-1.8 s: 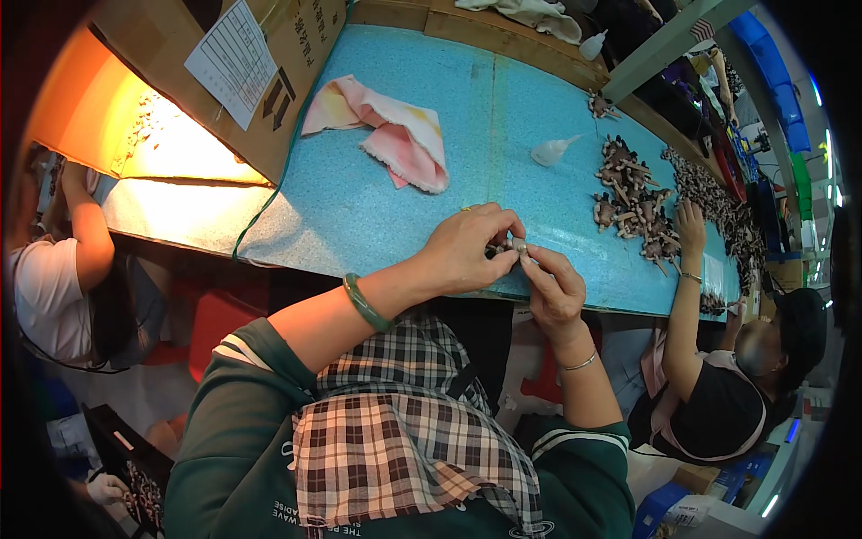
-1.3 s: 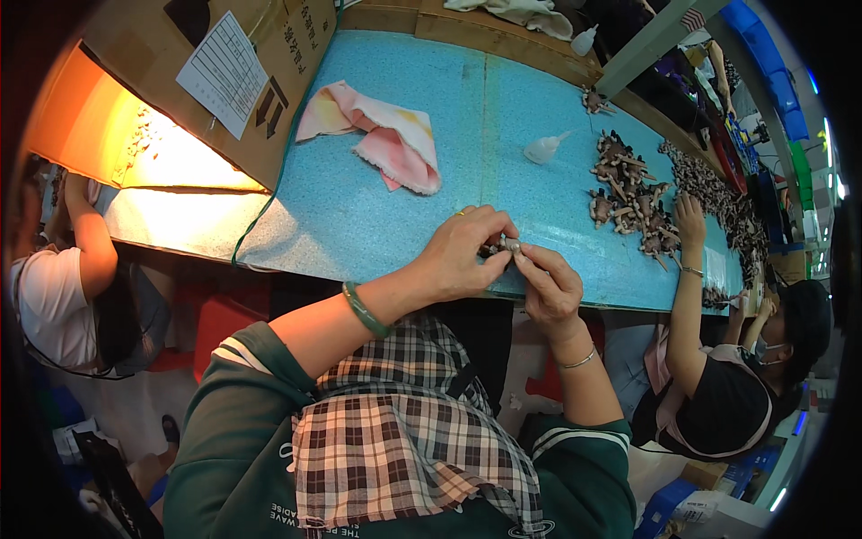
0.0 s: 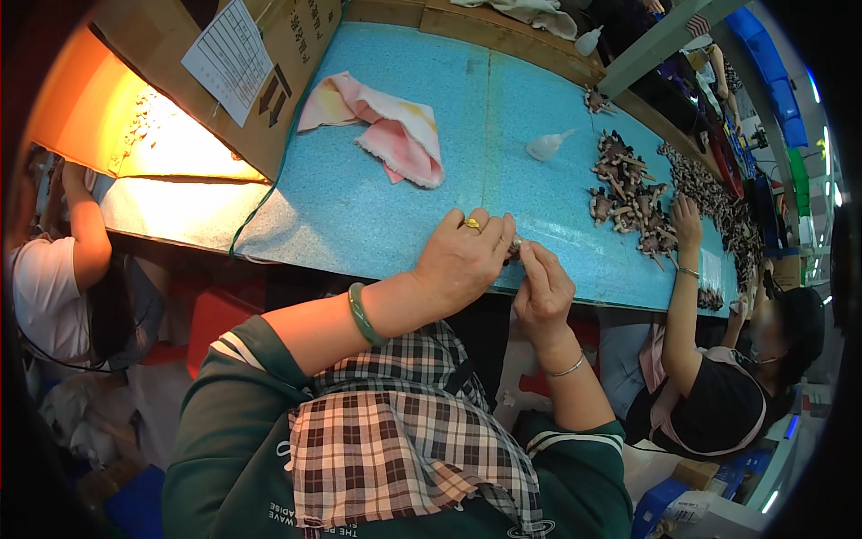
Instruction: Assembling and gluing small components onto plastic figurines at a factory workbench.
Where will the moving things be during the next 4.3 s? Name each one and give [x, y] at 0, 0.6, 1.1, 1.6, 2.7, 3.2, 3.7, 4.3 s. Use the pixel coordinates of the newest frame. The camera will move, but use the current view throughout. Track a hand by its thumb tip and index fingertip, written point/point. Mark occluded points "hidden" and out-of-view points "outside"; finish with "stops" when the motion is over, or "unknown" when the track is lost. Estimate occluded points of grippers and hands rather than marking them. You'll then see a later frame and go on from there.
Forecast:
brown and grey plastic figurine: [513, 249] [516, 250] [500, 236] [451, 242] [442, 331] [438, 368] [425, 373] [434, 391]
left hand: [502, 251]/[509, 221] [498, 250]/[509, 219] [501, 242]/[498, 202] [428, 181]/[474, 225] [444, 259]/[469, 308] [438, 343]/[452, 347] [427, 350]/[441, 357] [430, 369]/[438, 373]
right hand: [531, 265]/[523, 241] [530, 265]/[526, 239] [499, 252]/[510, 231] [563, 167]/[585, 143] [501, 307]/[493, 284] [452, 370]/[446, 353] [440, 374]/[433, 372] [431, 392]/[437, 389]

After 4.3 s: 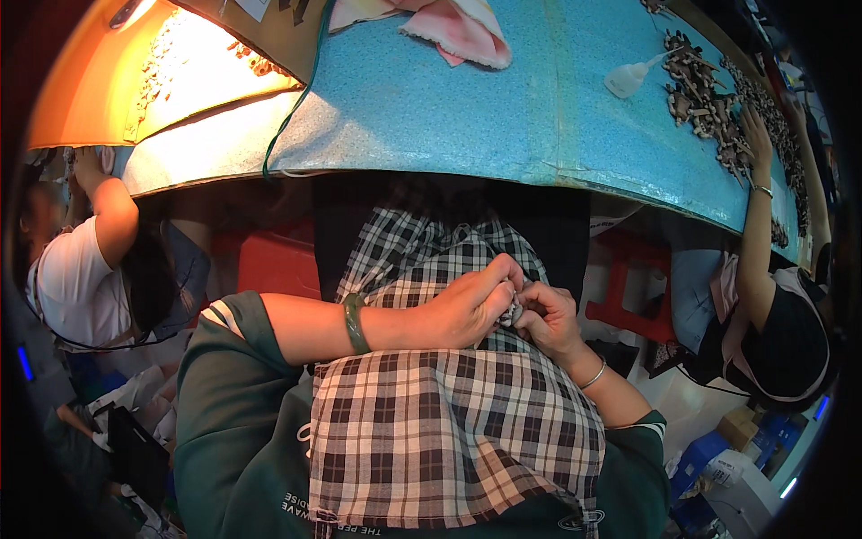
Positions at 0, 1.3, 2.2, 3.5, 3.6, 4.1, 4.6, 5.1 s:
brown and grey plastic figurine: [512, 311] [511, 246] [489, 198] [489, 209] stops
white needle-tip glue bottle: [626, 80] [626, 80] [628, 292] [602, 302] [602, 302] [606, 302] [606, 300] [676, 175]
left hand: [508, 284]/[516, 290] [499, 207]/[537, 222] [461, 169]/[505, 169] [459, 175]/[503, 180] stops
right hand: [508, 314]/[514, 310] [631, 101]/[661, 74] [595, 298]/[641, 275] [585, 304]/[605, 300] [587, 304]/[603, 302] [597, 305]/[601, 307] [598, 307]/[601, 307] [667, 185]/[671, 156]

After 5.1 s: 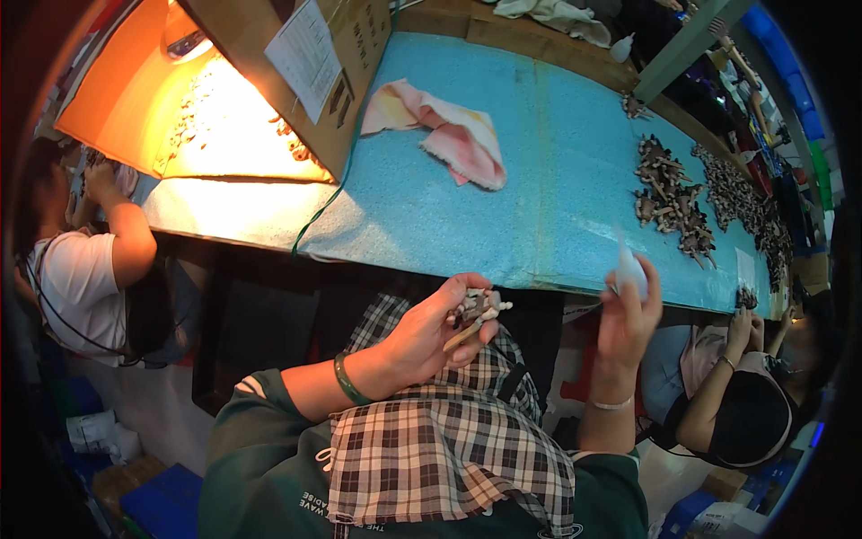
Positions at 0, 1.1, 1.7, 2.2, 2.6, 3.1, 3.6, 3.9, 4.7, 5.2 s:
brown and grey plastic figurine: [477, 309] [464, 363] [460, 376] [461, 377] [464, 379] [464, 383] [470, 387] stops
white needle-tip glue bottle: [629, 275] [596, 197] stops
left hand: [456, 277]/[490, 288] [465, 336]/[477, 346] [459, 356]/[466, 364] [459, 356]/[466, 366] [461, 357]/[468, 365] [461, 358]/[470, 366] [466, 363]/[470, 370] [466, 367]/[469, 370] [468, 371]/[475, 367] unknown
right hand: [622, 282]/[629, 257] [480, 372]/[478, 357] [468, 389]/[477, 380] [467, 389]/[477, 380] [468, 390]/[479, 381] [469, 391]/[478, 383] [468, 394]/[482, 388] [472, 388]/[486, 390] stops

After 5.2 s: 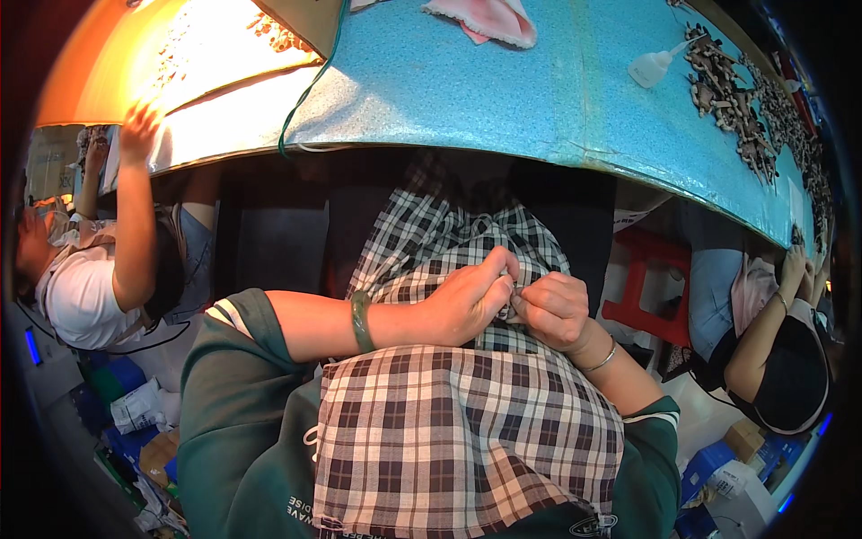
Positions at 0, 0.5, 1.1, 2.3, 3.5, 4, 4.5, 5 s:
brown and grey plastic figurine: [510, 300] [511, 299] [512, 298] [509, 269] [496, 246] [498, 247] [267, 259] [264, 315]
white needle-tip glue bottle: [651, 69] [651, 69] [651, 69] [651, 69] [651, 69] [651, 69] [651, 69] [714, 110]

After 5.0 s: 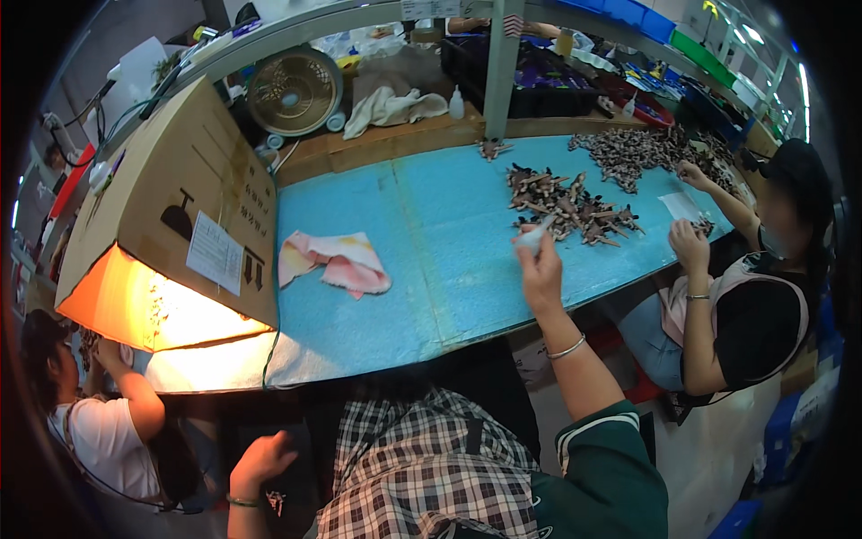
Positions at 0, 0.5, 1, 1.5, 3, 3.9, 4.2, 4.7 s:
white needle-tip glue bottle: [531, 240] [577, 193] [452, 194] [509, 285] [408, 354] [414, 355] [417, 357] [410, 361]
brown and grey plastic figurine: hidden hidden [427, 273] [427, 246] [363, 332] stops
bunch of brown plastic figurines: [541, 197] [542, 204] [436, 216] [423, 214] stops
left hand: [293, 463]/[285, 446] [524, 260]/[538, 226] [422, 293]/[431, 255] [412, 279]/[430, 251] [369, 347]/[369, 309] [366, 347]/[370, 311] [363, 346]/[371, 312] [371, 348]/[377, 312]
right hand: [512, 247]/[515, 232] [572, 192]/[574, 183] [448, 202]/[448, 192] [507, 287]/[502, 269] [427, 365]/[421, 348] [433, 365]/[427, 350] [435, 367]/[431, 354] [430, 372]/[424, 357]

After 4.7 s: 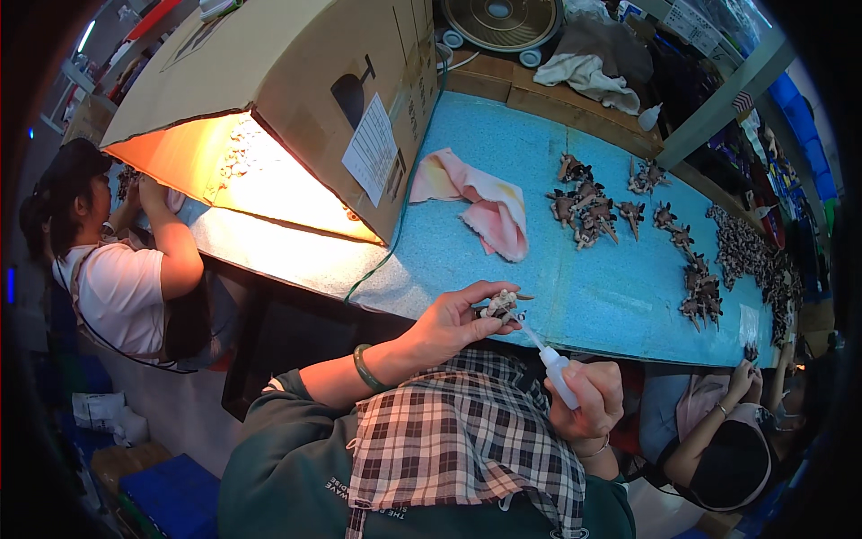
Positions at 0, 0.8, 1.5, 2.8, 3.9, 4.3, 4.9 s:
white needle-tip glue bottle: [559, 376] [555, 377] [556, 372] [560, 375] [637, 261] [625, 266] hidden
brown and grey plastic figurine: [501, 306] [500, 306] [498, 307] [499, 307] [469, 301] [388, 295] [266, 324]
left hand: [500, 323]/[516, 287] [498, 321]/[513, 286] [497, 324]/[512, 287] [498, 322]/[513, 290] [468, 318]/[485, 284] [383, 310]/[399, 271] [268, 334]/[262, 302]
right hand: [550, 378]/[565, 372] [545, 377]/[562, 370] [548, 375]/[562, 368] [546, 376]/[564, 370] [623, 265]/[635, 250] [576, 309]/[583, 291] [333, 171]/[338, 171]

